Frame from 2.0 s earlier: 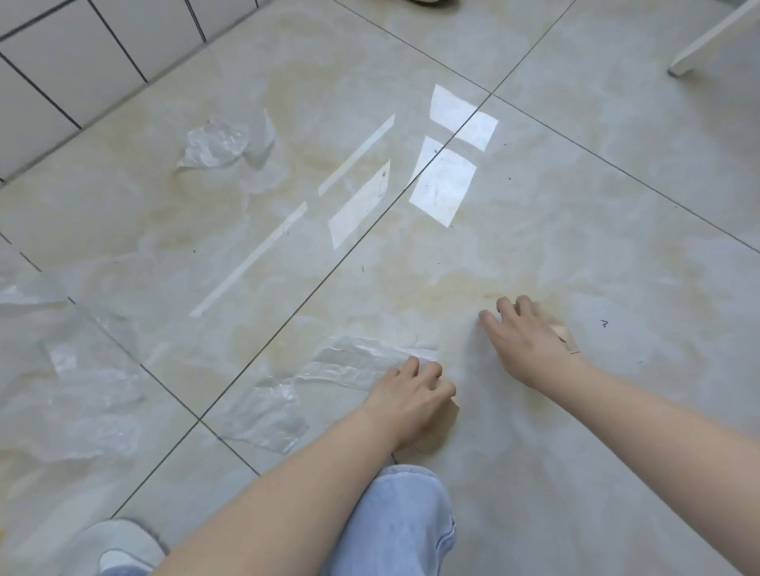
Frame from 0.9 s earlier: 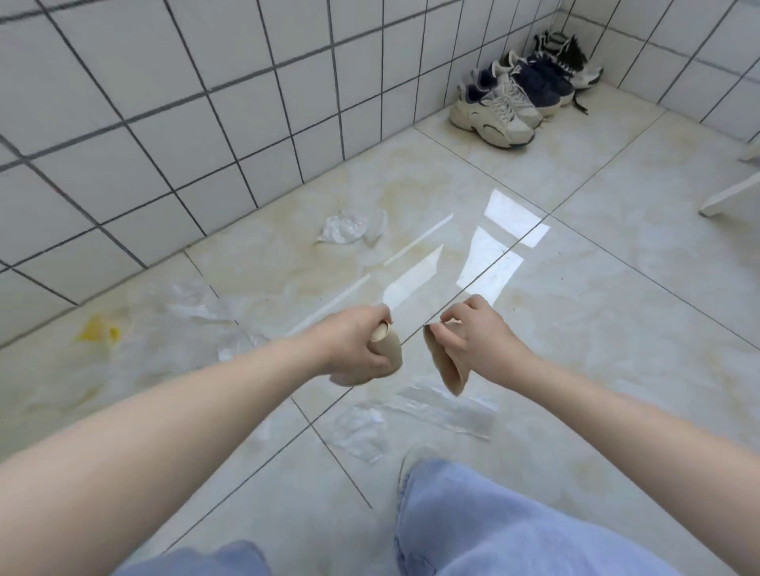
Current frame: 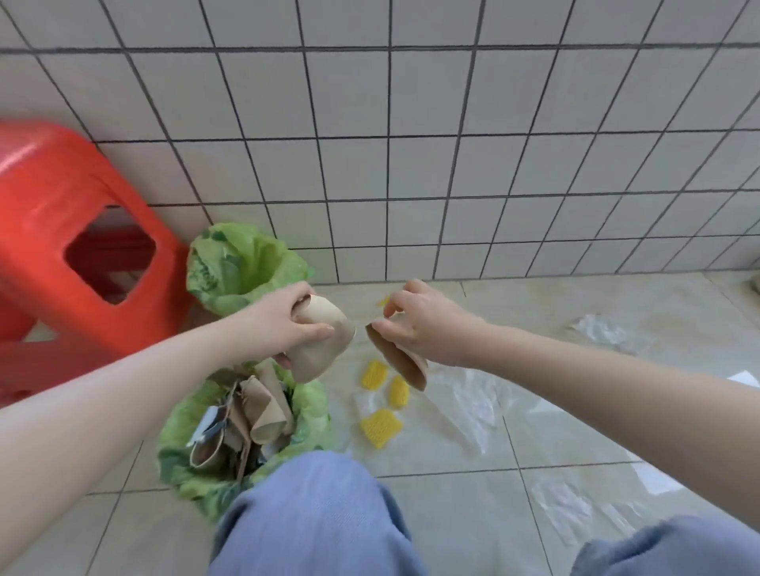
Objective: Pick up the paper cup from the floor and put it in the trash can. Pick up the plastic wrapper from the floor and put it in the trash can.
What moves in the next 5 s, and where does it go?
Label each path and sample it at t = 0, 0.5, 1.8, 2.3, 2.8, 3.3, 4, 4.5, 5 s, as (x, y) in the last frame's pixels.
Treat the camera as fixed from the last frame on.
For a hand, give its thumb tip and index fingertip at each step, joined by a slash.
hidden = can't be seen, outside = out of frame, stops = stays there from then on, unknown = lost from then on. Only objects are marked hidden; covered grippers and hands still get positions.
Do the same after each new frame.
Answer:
flattened brown paper cup: (318, 336) (158, 382) (195, 400) hidden hidden hidden hidden hidden hidden
flattened brown paper cup: (399, 354) (249, 362) (252, 401) (270, 392) (270, 392) (270, 392) hidden hidden hidden
clear plastic wrapper with yellow foam net: (380, 428) (380, 428) (380, 428) (380, 428) (380, 428) (380, 428) (364, 437) (385, 434) (434, 436)
crumpled clear plastic wrappers: hidden hidden hidden outside outside outside (474, 564) (512, 523) (562, 517)
left hand: (333, 329)/(317, 314) (164, 390)/(143, 377) (199, 399)/(183, 425) (256, 358)/(265, 352) (392, 411)/(400, 409) (388, 454)/(393, 443) (370, 489)/(382, 455) (386, 452)/(389, 453) (439, 434)/(438, 436)
right hand: (372, 319)/(386, 316) (239, 334)/(253, 318) (232, 377)/(234, 375) (351, 368)/(351, 357) (476, 471)/(476, 457) (498, 571)/(496, 534) (509, 538)/(496, 524) (523, 481)/(516, 485) (562, 499)/(553, 493)

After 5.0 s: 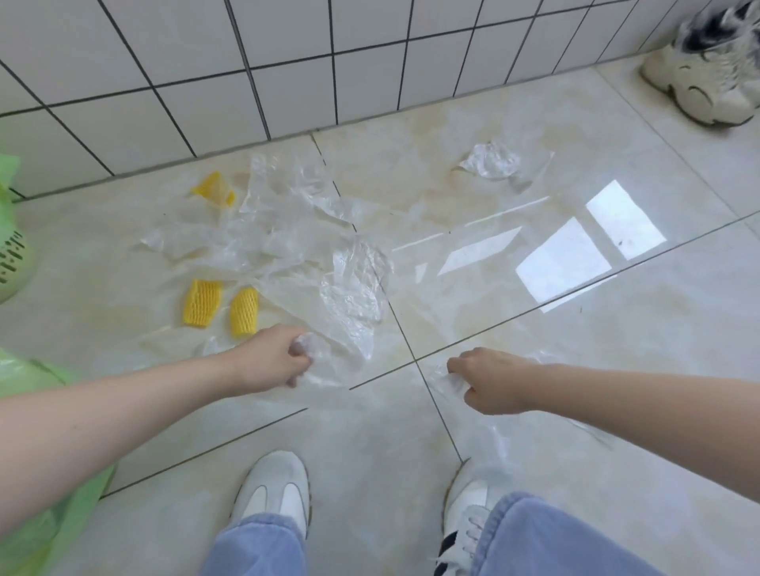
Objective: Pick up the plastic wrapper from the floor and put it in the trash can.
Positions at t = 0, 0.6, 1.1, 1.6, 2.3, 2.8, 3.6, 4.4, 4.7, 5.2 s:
clear plastic wrapper with yellow foam net: (311, 356) (254, 363) (255, 366) (279, 383) (334, 366) (329, 362) (126, 238) outside outside outside
crumpled clear plastic wrappers: (473, 418) (451, 419) (443, 411) (437, 409) (501, 392) (552, 366) (205, 222) outside outside outside
left hand: (305, 359)/(305, 363) (284, 393)/(288, 373) (255, 390)/(247, 366) (265, 411)/(263, 390) (333, 381)/(337, 355) (322, 377)/(326, 366) (104, 250)/(74, 253) outside outside outside
right hand: (472, 386)/(462, 380) (454, 380)/(446, 356) (446, 380)/(440, 364) (437, 383)/(430, 377) (522, 380)/(515, 368) (513, 380)/(503, 369) (207, 215)/(201, 218) outside outside outside

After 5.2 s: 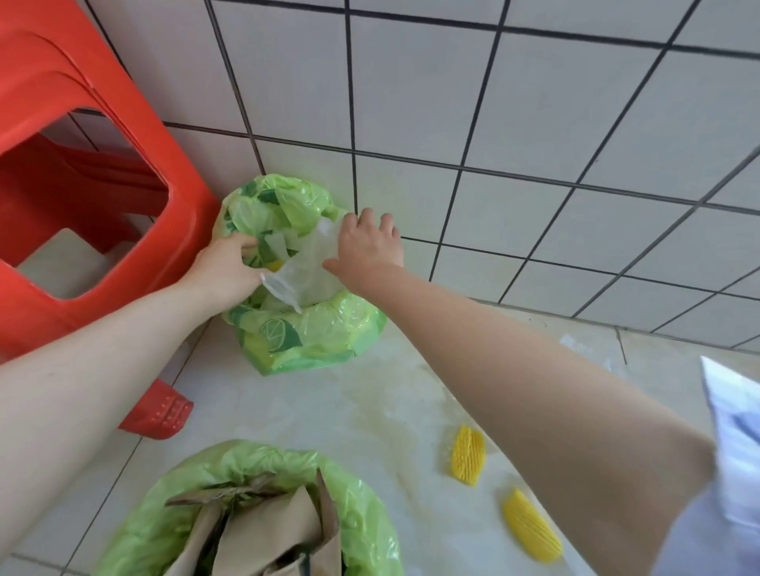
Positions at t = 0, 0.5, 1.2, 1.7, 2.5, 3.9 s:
crumpled clear plastic wrappers: (306, 267) (294, 252) (294, 252) (294, 252) (294, 252) hidden
yellow foam fruit nets: (531, 525) (531, 525) (531, 525) (531, 525) (537, 556) (462, 460)
large clear plastic wrapper: (610, 570) (610, 570) (610, 570) (610, 570) (657, 524) (661, 558)
left hand: (273, 266)/(258, 238) (237, 241)/(251, 246) (450, 350)/(457, 333) (547, 514)/(550, 486) (528, 540)/(539, 526) (463, 462)/(448, 437)
right hand: (323, 257)/(353, 221) (302, 266)/(347, 202) (513, 395)/(513, 347) (618, 552)/(613, 512) (637, 549)/(637, 553) (661, 547)/(700, 483)

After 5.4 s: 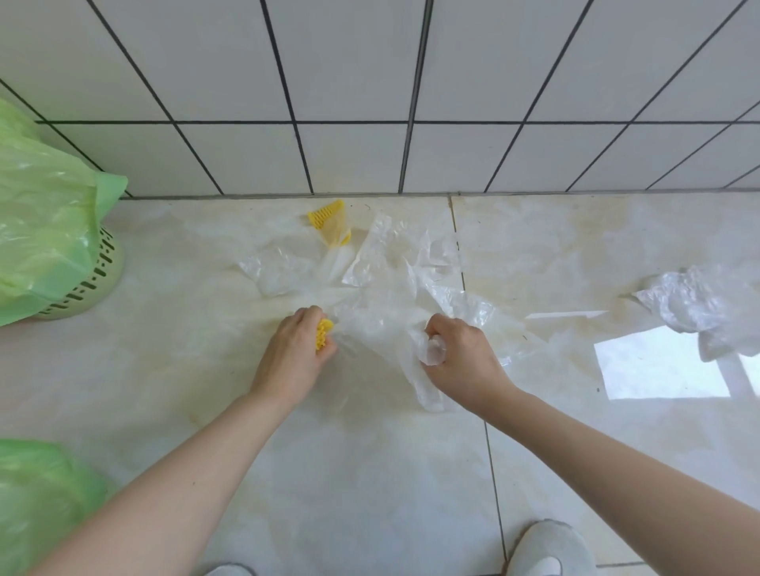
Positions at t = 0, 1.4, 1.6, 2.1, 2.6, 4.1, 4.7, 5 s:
yellow foam fruit nets: (322, 334) outside outside outside hidden hidden hidden hidden
large clear plastic wrapper: (416, 350) outside outside outside outside hidden hidden hidden
clear plastic scraps with yellow foam net: hidden (317, 344) (317, 344) hidden hidden (354, 324) (360, 367) (393, 394)
crumpled translucent plastic scraps: (461, 304) (461, 304) (461, 304) (461, 304) (461, 304) (461, 304) (474, 338) (477, 365)
left hand: (325, 338)/(320, 330) outside outside outside outside (365, 372)/(391, 339) (334, 398)/(342, 398) (398, 381)/(361, 390)
right hand: (435, 353)/(432, 349) outside outside outside outside (471, 367)/(447, 327) (467, 370)/(468, 343) (502, 374)/(490, 376)

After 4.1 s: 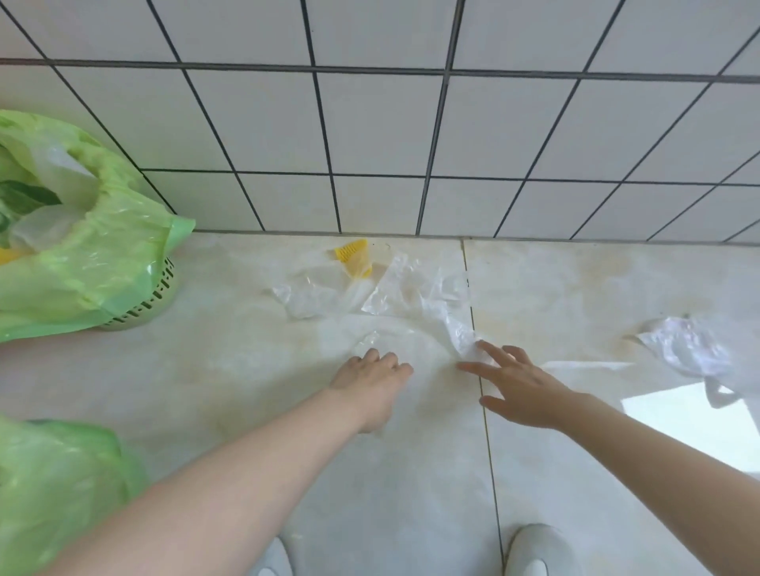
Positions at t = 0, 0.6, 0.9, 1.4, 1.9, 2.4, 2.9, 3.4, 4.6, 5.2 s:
clear plastic scraps with yellow foam net: (374, 347) (376, 388) (404, 409) (388, 355) (401, 362) (384, 371) (341, 334) (344, 333) (363, 315) (377, 299)
crumpled translucent plastic scraps: (457, 330) (485, 373) (488, 398) (479, 316) (425, 285) (423, 319) (487, 316) (592, 315) (558, 295) (546, 298)
left hand: (380, 395)/(406, 366) (351, 418)/(359, 419) (410, 403)/(377, 407) (386, 352)/(385, 338) (395, 374)/(394, 340) (362, 375)/(377, 373) (330, 327)/(344, 321) (351, 302)/(360, 295) (380, 289)/(384, 286) (374, 291)/(377, 286)
right hand: (480, 398)/(458, 359) (477, 402)/(479, 376) (509, 407)/(498, 409) (466, 322)/(481, 321) (416, 305)/(423, 267) (454, 328)/(434, 310) (507, 332)/(498, 315) (599, 335)/(597, 315) (540, 329)/(543, 315) (557, 328)/(542, 317)

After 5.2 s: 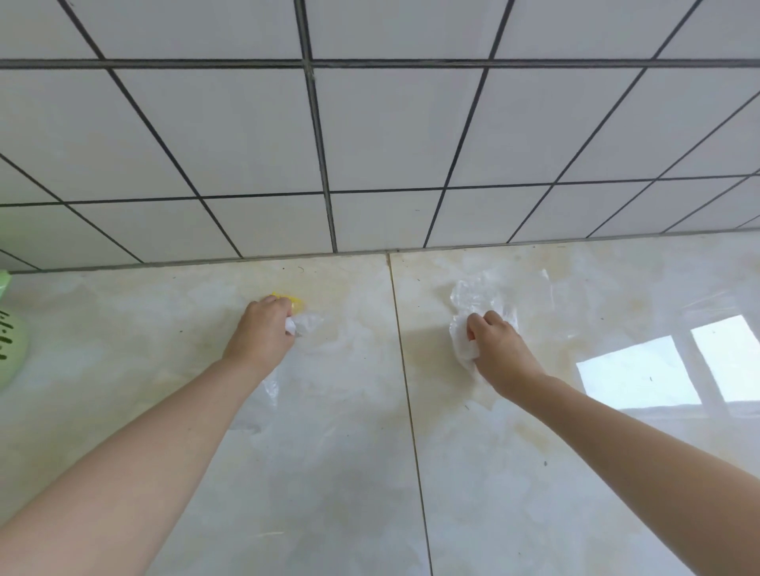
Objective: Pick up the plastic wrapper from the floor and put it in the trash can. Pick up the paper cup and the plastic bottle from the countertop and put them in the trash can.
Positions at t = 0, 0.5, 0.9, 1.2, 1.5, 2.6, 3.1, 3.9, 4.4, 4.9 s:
clear plastic scraps with yellow foam net: (283, 338) (181, 311) outside outside outside outside outside outside hidden hidden
crumpled translucent plastic scraps: (475, 321) (316, 308) outside outside outside outside hidden hidden hidden hidden
left hand: (279, 327)/(283, 321) (183, 302)/(158, 296) outside outside outside outside unknown
right hand: (491, 350)/(475, 338) (309, 316)/(316, 293) outside outside outside outside unknown

